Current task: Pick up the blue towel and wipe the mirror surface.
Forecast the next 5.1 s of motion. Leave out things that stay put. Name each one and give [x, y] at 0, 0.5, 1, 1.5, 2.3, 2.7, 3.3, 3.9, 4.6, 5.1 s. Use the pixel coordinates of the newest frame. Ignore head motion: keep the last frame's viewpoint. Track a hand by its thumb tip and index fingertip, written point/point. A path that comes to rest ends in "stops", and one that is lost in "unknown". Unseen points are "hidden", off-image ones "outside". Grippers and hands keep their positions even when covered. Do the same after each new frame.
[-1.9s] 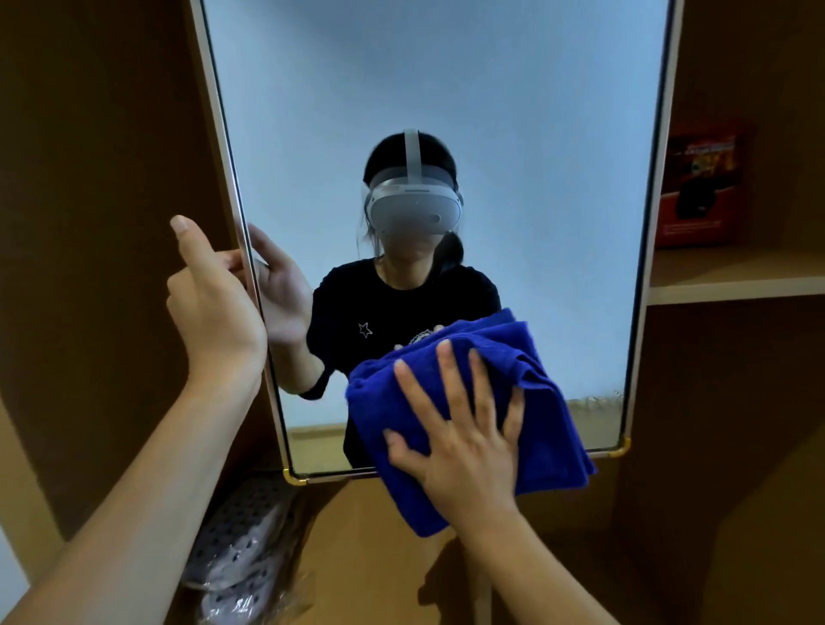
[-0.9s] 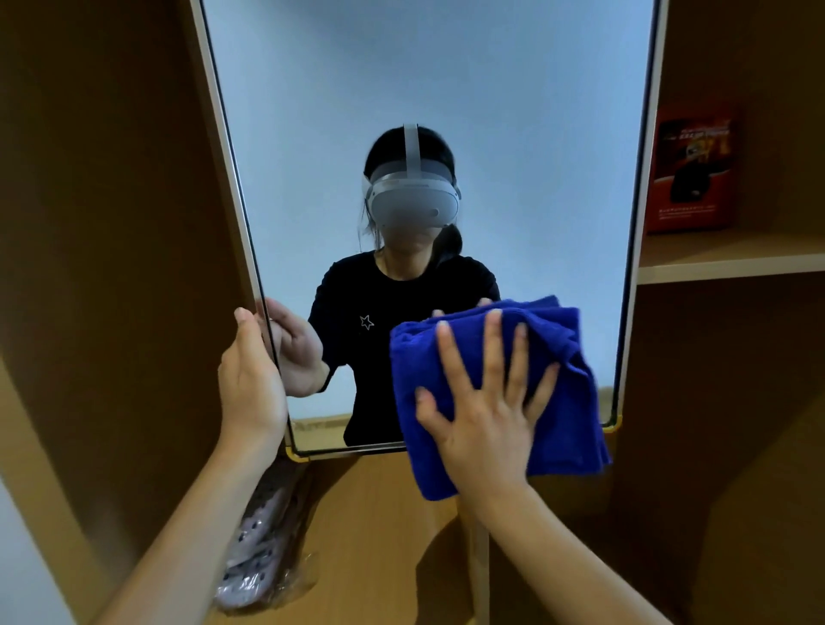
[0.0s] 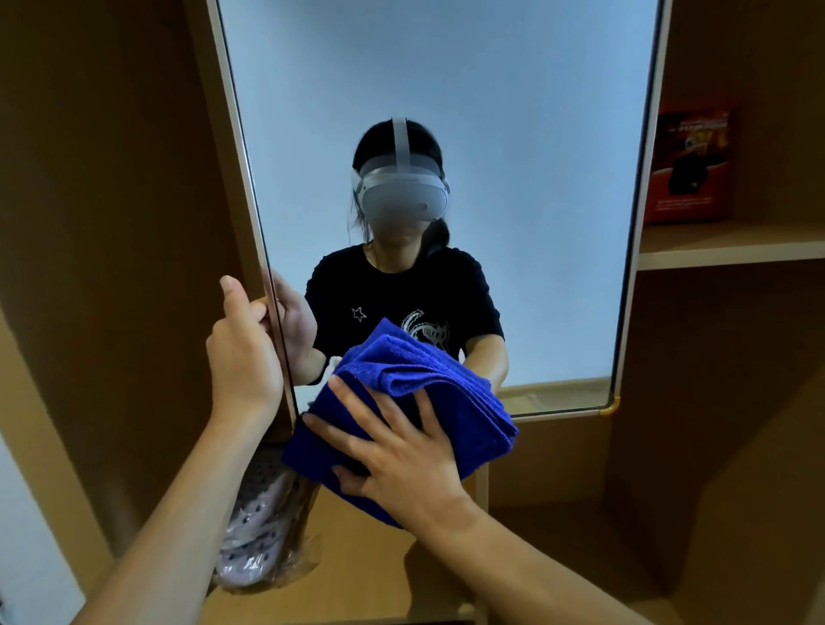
blue towel: [402, 423] [541, 412] [601, 321] [586, 383] [393, 355] [463, 377] [600, 125] [600, 8] outside outside
left hand: [224, 279]/[302, 302] [231, 288]/[299, 329] [248, 296]/[302, 343] [258, 304]/[307, 345] [243, 289]/[308, 337] [228, 284]/[304, 320] [242, 105]/[263, 131] outside outside outside
right hand: [341, 458]/[320, 398] [469, 434]/[471, 372] [526, 299]/[553, 234] [515, 373]/[543, 315] [317, 356]/[334, 290] [392, 387]/[398, 324] [514, 94]/[549, 13] [499, 5]/outside outside outside

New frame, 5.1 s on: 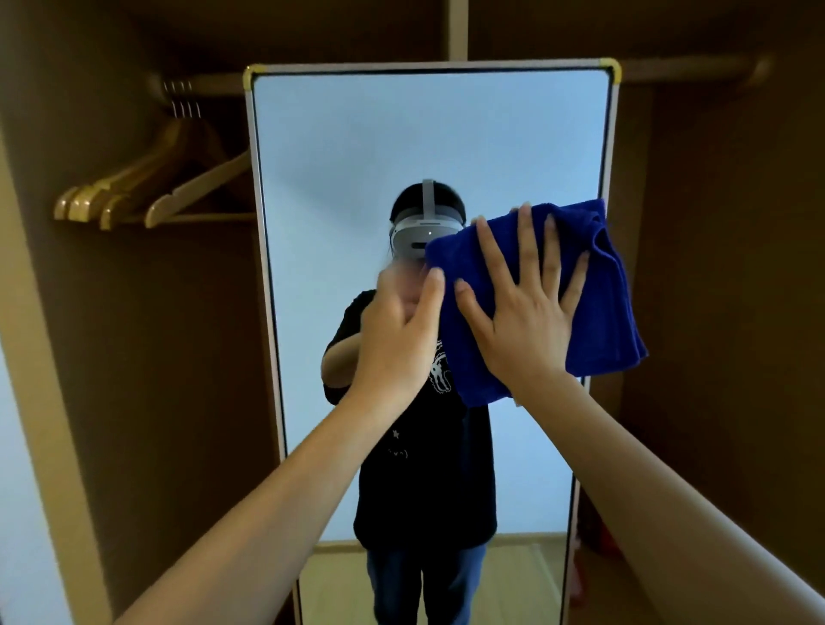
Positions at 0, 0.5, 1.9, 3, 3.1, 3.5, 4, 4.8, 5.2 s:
blue towel: [534, 300] [498, 312] [371, 169] [364, 180] [406, 173] [550, 200] [530, 379] [411, 349] [344, 358]
left hand: [438, 269]/[434, 273] [442, 223]/[457, 236] [312, 123]/[297, 107] [227, 117]/[281, 161] [228, 131]/[274, 174] [249, 229]/[288, 268] [257, 321]/[292, 341] [263, 364]/[296, 383] [241, 362]/[292, 388]
right hand: [466, 277]/[489, 219] [450, 259]/[441, 222] [409, 78]/[396, 74] [293, 180]/[304, 104] [334, 168]/[349, 94] [489, 184]/[521, 117] [473, 365]/[500, 312] [348, 350]/[358, 292] [278, 361]/[291, 299]

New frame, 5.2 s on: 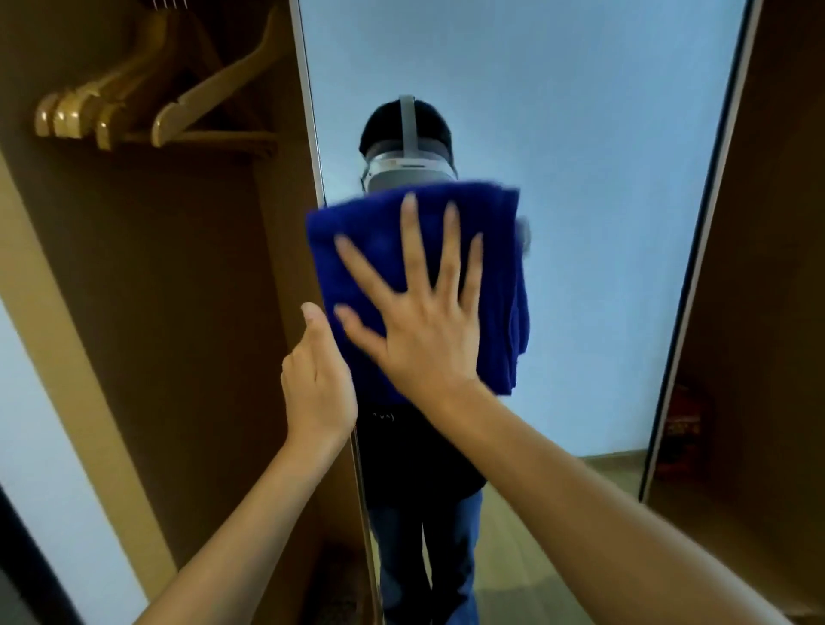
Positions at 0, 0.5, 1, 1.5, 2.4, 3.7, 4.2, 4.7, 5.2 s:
blue towel: [420, 294] [429, 396] [552, 403] [618, 452] [580, 519] [464, 517] outside outside outside
left hand: [307, 304]/[359, 332] [309, 320]/[361, 349] [325, 386]/[370, 393] [347, 449]/[377, 445] [372, 550]/[398, 555] [356, 604]/[396, 610] [356, 624]/[385, 592] outside/[374, 599] outside/[383, 624]
right hand: [343, 302]/[355, 226] [361, 415]/[363, 353] [481, 405]/[502, 354] [548, 454]/[574, 407] [505, 520]/[530, 481] [408, 533]/[423, 488] outside outside outside

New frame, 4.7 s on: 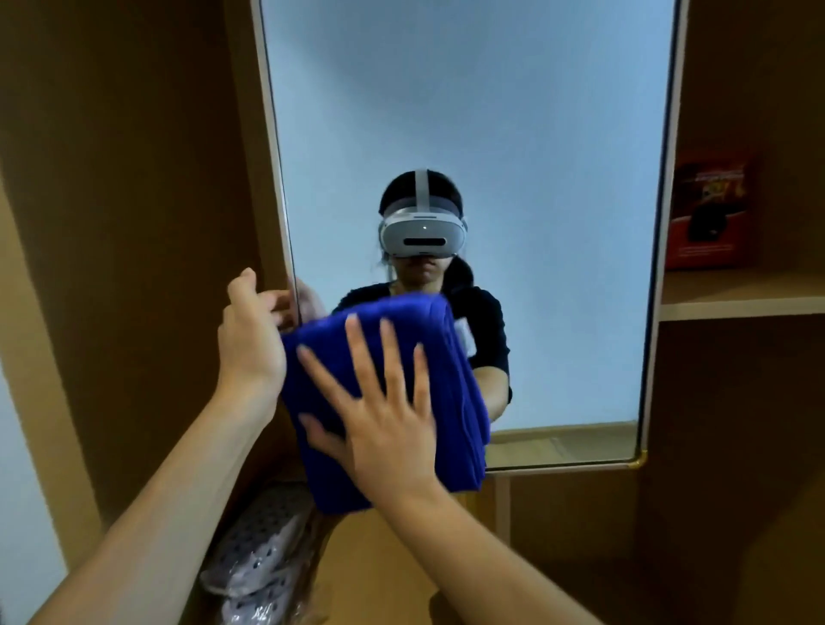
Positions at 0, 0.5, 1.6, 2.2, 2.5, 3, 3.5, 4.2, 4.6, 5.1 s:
blue towel: [387, 399] [512, 413] [430, 368] [469, 421] [588, 416] [617, 146] [613, 252] outside outside outside
left hand: [247, 264]/[294, 286] [246, 269]/[299, 291] [260, 313]/[312, 337] [252, 315]/[310, 339] [253, 316]/[315, 349] [267, 306]/[318, 344] [265, 290]/[317, 326] outside outside outside
right hand: [310, 409]/[314, 341] [446, 411]/[460, 349] [355, 364]/[370, 293] [401, 427]/[409, 362] [516, 404]/[545, 335] [543, 124]/[585, 43] [537, 237]/[580, 156] outside outside outside

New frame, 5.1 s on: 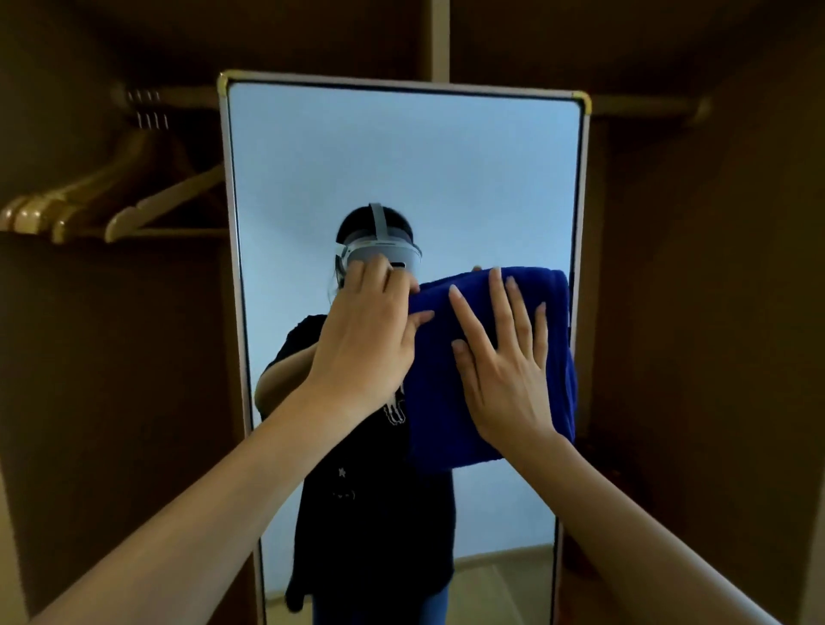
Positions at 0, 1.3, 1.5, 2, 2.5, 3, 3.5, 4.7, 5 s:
blue towel: [487, 366] [334, 159] [349, 161] [409, 164] [477, 165] [528, 166] [510, 166] [397, 176] [454, 279]
left hand: [426, 305]/[411, 290] [282, 33]/[297, 61] [306, 62]/[308, 57] [386, 94]/[380, 54] [459, 99]/[458, 65] [524, 91]/[524, 67] [495, 99]/[505, 62] [356, 101]/[359, 68] [427, 194]/[440, 171]
right hand: [459, 333]/[461, 280] [301, 56]/[328, 68] [328, 62]/[345, 69] [404, 77]/[409, 68] [479, 80]/[483, 70] [543, 76]/[544, 69] [523, 80]/[525, 76] [410, 104]/[401, 83] [447, 200]/[466, 163]

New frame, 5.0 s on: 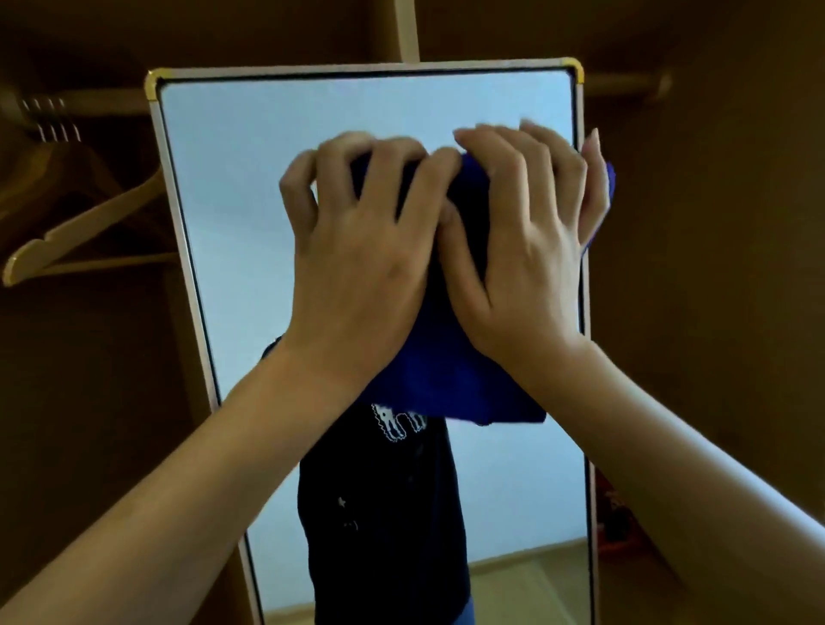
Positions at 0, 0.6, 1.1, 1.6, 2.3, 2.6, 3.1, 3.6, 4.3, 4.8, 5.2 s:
blue towel: [464, 290] [495, 539] [451, 594] [469, 548] [477, 477] [479, 515] [524, 437] [547, 429] [510, 141] [500, 120] [512, 126]
left hand: [423, 190]/[432, 161] [489, 451]/[440, 370] [451, 485]/[460, 437] [441, 499]/[429, 434] [394, 496]/[388, 435] [417, 492]/[412, 431] [469, 474]/[464, 412] [502, 447]/[491, 385] [470, 53]/outside outside outside
right hand: [449, 195]/[463, 149] [533, 427]/[521, 408] [415, 569]/[462, 441] [455, 492]/[468, 428] [444, 407]/[448, 360] [442, 440]/[435, 391] [523, 361]/[530, 315] [520, 354]/[523, 310] [459, 66]/[479, 3] [433, 25]/[467, 26] [455, 24]/[485, 41]

